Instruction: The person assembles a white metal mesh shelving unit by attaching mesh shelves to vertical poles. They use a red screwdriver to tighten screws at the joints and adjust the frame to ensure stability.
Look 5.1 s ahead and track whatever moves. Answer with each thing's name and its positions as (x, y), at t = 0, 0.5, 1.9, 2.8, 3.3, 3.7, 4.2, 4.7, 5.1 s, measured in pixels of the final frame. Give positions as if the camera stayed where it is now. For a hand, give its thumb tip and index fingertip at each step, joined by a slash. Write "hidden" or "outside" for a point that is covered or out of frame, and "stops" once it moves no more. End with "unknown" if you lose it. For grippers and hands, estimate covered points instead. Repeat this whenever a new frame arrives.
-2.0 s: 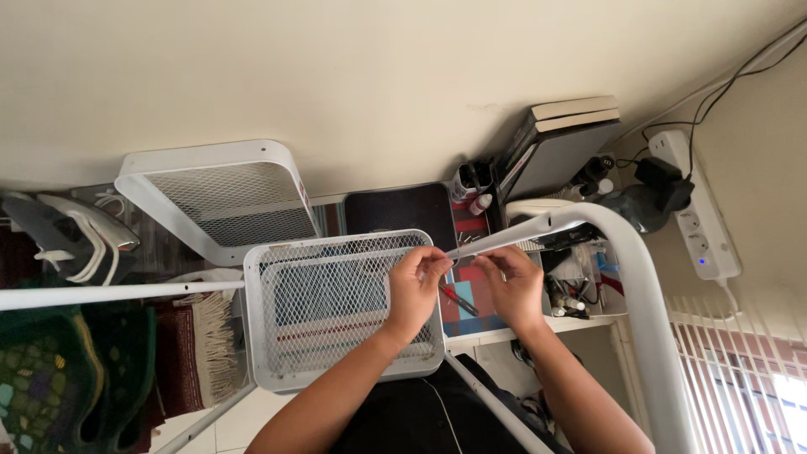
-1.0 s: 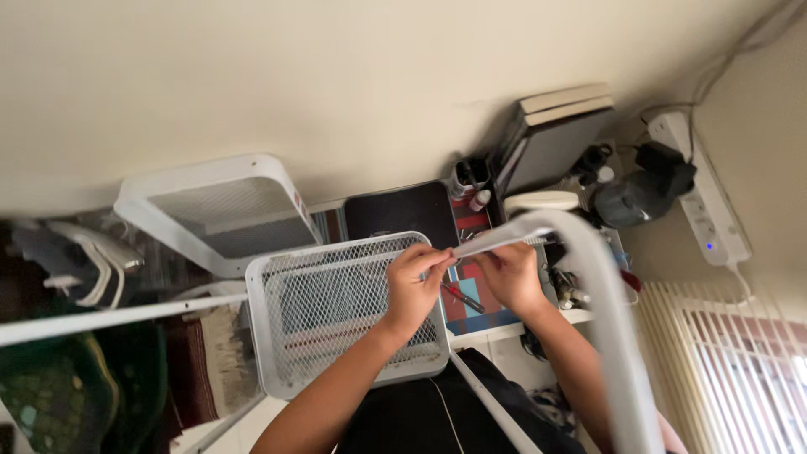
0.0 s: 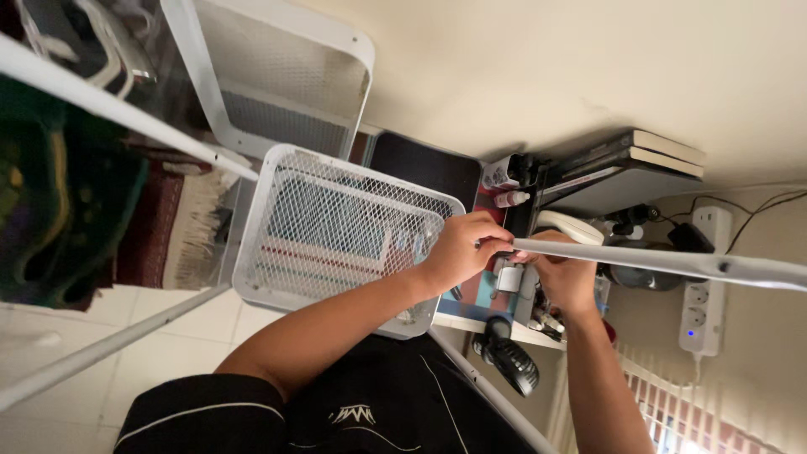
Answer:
left hand: (510, 245)/(510, 237) (489, 248)/(486, 240) (415, 282)/(408, 297) (371, 338)/(366, 311) (400, 297)/(398, 286) (474, 327)/(479, 319) (452, 311)/(449, 303) (448, 301)/(437, 299) (455, 299)/(440, 300)
right hand: (524, 248)/(522, 246) (523, 247)/(524, 240) (470, 318)/(468, 311) (479, 231)/(480, 229) (470, 255)/(469, 258) (487, 320)/(473, 331) (455, 316)/(452, 310) (457, 303)/(452, 307) (453, 307)/(445, 311)

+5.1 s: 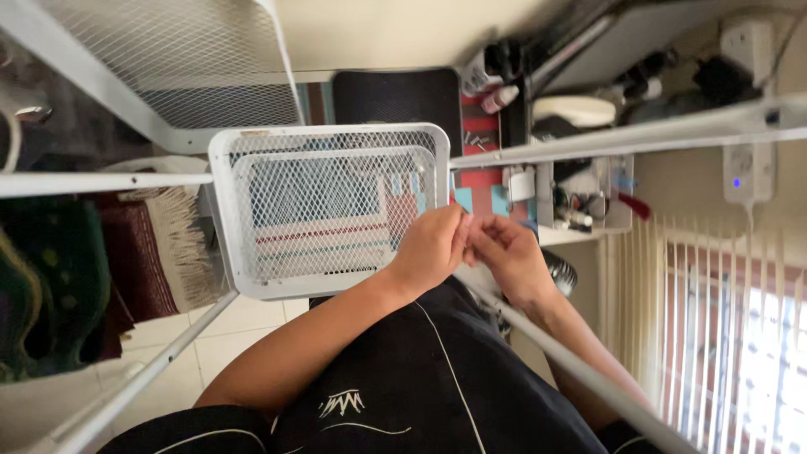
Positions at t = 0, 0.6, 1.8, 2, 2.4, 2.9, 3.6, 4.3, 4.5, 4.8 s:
white mesh shelf basket: (330, 209) (330, 209) (330, 209) (330, 209) (330, 209) (330, 209) (317, 191) (315, 185) (317, 189) (320, 194)
small silver screw: hidden hidden (474, 294) (467, 278) (465, 264) (466, 253) stops
left hand: (471, 220)/(457, 227) (438, 245)/(443, 256) (461, 298)/(471, 296) (459, 277)/(464, 280) (458, 260)/(466, 258) (451, 246)/(466, 247) (303, 256)/(328, 278) (299, 265)/(318, 285) (302, 275)/(323, 291) (297, 290)/(315, 301)
right hand: (472, 230)/(466, 236) (521, 283)/(524, 273) (503, 293)/(515, 280) (491, 280)/(497, 266) (485, 267)/(489, 255) (480, 254)/(489, 236) (470, 257)/(478, 247) (461, 259)/(471, 246) (464, 259)/(473, 243) (467, 258)/(475, 241)

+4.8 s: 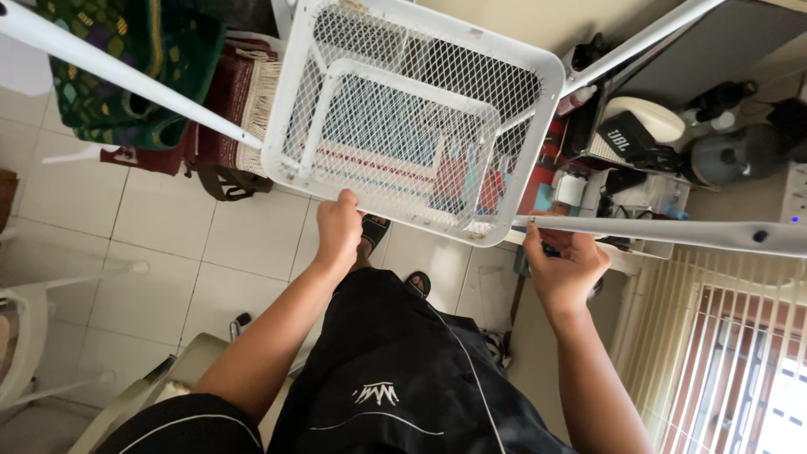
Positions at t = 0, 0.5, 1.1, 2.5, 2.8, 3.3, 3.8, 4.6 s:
left hand: (351, 194)/(361, 212) (354, 197)/(360, 214) (355, 198)/(359, 217) (358, 190)/(368, 210) (356, 188)/(365, 213) (359, 188)/(355, 225) (365, 190)/(369, 229) (457, 177)/(470, 183)
right hand: (532, 226)/(548, 213) (532, 228)/(546, 213) (531, 228)/(543, 208) (536, 228)/(551, 215) (534, 231)/(549, 218) (532, 238)/(532, 234) (513, 225)/(536, 219) (515, 233)/(538, 219)

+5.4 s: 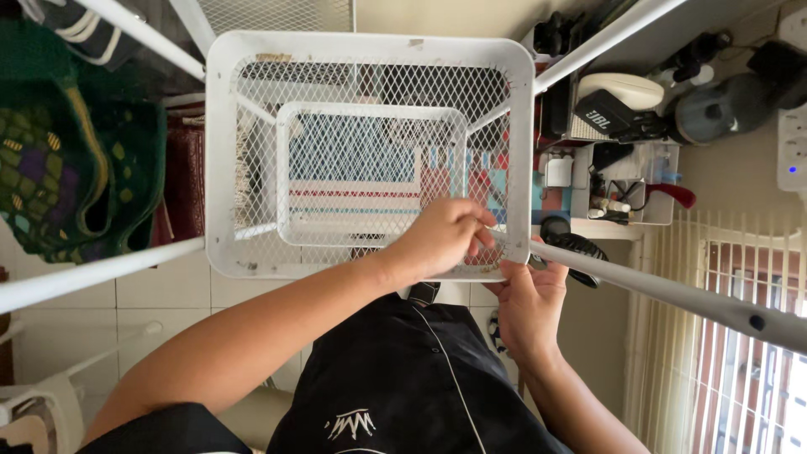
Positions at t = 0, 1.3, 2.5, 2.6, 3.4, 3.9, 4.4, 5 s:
white mesh shelf basket: (369, 156) (365, 163) (354, 160) (353, 160) (356, 157) (352, 159) (351, 158) (359, 158)
left hand: (479, 215)/(495, 226) (507, 252)/(507, 247) (499, 244)/(499, 237) (500, 243)/(501, 237) (490, 239)/(501, 230) (499, 219)/(479, 251) (495, 204)/(489, 238) (500, 197)/(499, 246)
right hand: (509, 261)/(532, 237) (497, 272)/(525, 242) (493, 262)/(519, 232) stops

